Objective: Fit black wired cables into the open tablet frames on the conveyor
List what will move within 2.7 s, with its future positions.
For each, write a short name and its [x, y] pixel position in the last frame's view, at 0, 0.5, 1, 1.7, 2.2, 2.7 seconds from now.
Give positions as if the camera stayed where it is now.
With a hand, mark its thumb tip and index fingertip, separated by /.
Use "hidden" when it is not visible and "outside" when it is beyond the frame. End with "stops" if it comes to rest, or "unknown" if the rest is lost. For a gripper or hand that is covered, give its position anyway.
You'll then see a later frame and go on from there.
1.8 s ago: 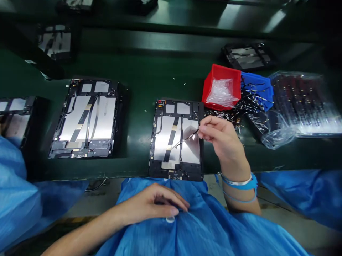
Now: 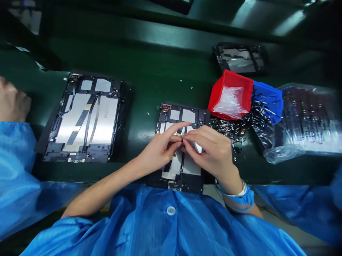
thin black cable: [182, 139] [173, 141] [163, 135] [162, 135] [163, 134] [163, 132]
left hand: [182, 144]/[190, 126] [172, 149]/[173, 120] [144, 156]/[152, 144] [144, 156]/[156, 144] [141, 154]/[155, 145] [157, 158]/[158, 143]
right hand: [191, 134]/[186, 138] [177, 140]/[168, 143] [161, 132]/[162, 124] [162, 132]/[162, 129] [165, 131]/[162, 129] [165, 129]/[163, 126]

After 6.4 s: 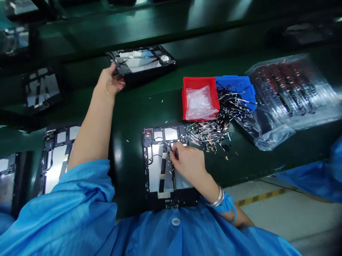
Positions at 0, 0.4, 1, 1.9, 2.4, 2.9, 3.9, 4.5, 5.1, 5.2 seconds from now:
open black tablet frame: [142, 60] [139, 91] [133, 170] [171, 167] stops
thin black cable: [170, 149] [172, 155] [178, 151] [179, 166] [162, 173] [165, 164] [166, 156] [165, 157] [150, 156] [149, 158]
right hand: [174, 152]/[174, 151] [176, 154]/[177, 158] [183, 154]/[181, 153] [181, 164]/[183, 165] [162, 175]/[161, 175] [163, 160]/[162, 158] [167, 158]/[168, 157] [168, 156]/[163, 161] [207, 117]/[200, 109] [193, 128]/[188, 123]

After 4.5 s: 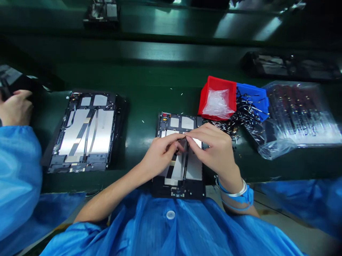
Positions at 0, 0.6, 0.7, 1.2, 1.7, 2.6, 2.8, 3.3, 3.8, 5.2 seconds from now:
thin black cable: [184, 137] [171, 132] [171, 132] [166, 147] [163, 144] [163, 142] [164, 142] [164, 142] [164, 140] [165, 137]
left hand: [178, 143]/[189, 138] [170, 141]/[178, 128] [169, 142]/[179, 126] [153, 155]/[162, 134] [144, 162]/[156, 152] [147, 162]/[158, 150] [147, 161]/[158, 151] [147, 159]/[158, 153] [158, 164]/[162, 150] [157, 164]/[163, 156]
right hand: [189, 135]/[183, 139] [228, 112]/[222, 103] [213, 118]/[209, 114] [164, 150]/[170, 152] [162, 143]/[168, 145] [165, 143]/[168, 145] [165, 144]/[167, 146] [166, 143]/[168, 145] [167, 143]/[168, 144] [169, 134]/[169, 133]

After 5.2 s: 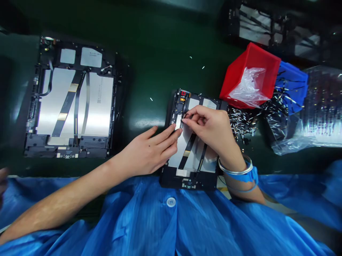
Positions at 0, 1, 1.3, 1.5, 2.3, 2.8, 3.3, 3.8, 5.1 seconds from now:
open black tablet frame: [194, 139] [196, 143] [198, 116] [174, 24] outside stops
thin black cable: [181, 122] [183, 127] [175, 77] outside hidden hidden hidden hidden hidden
thin black cable: hidden hidden hidden hidden [198, 135] [229, 134] [210, 129] [200, 116] [237, 106]
left hand: [169, 154]/[175, 144] [171, 171]/[170, 151] [148, 147]/[150, 114] [129, 42]/[118, 16] outside [216, 139]/[219, 135] [210, 132]/[216, 137] [203, 119]/[199, 109] [218, 75]/[213, 61]
right hand: [186, 119]/[185, 118] [216, 144]/[224, 127] [247, 133]/[248, 109] [234, 132]/[227, 130] [203, 145]/[201, 149] [241, 129]/[241, 132] [217, 128]/[210, 129] [232, 108]/[224, 103] [244, 110]/[231, 110]

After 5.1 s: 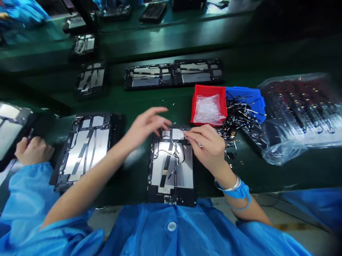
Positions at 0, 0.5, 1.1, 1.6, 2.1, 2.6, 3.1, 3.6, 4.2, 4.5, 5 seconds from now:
open black tablet frame: [150, 75] [146, 76] [147, 145] [178, 163] stops
thin black cable: [182, 133] [194, 130] [217, 126] [160, 163] [155, 155] [157, 155] [157, 153] [159, 151] stops
left hand: [162, 118]/[163, 108] [127, 66]/[128, 67] [129, 176]/[125, 165] [160, 250]/[176, 232] [145, 180]/[147, 165] [148, 179]/[151, 163] [148, 180]/[151, 164] [150, 178]/[152, 164] [154, 182]/[157, 162] [153, 182]/[157, 162] [147, 186]/[147, 170]
right hand: [188, 135]/[180, 136] [199, 130]/[193, 132] [213, 127]/[217, 128] [158, 166]/[164, 158] [156, 154]/[159, 149] [157, 152]/[159, 150] [157, 150]/[159, 149] [160, 149]/[160, 149] [162, 147]/[159, 148] [164, 156]/[159, 151] [192, 163]/[193, 147]

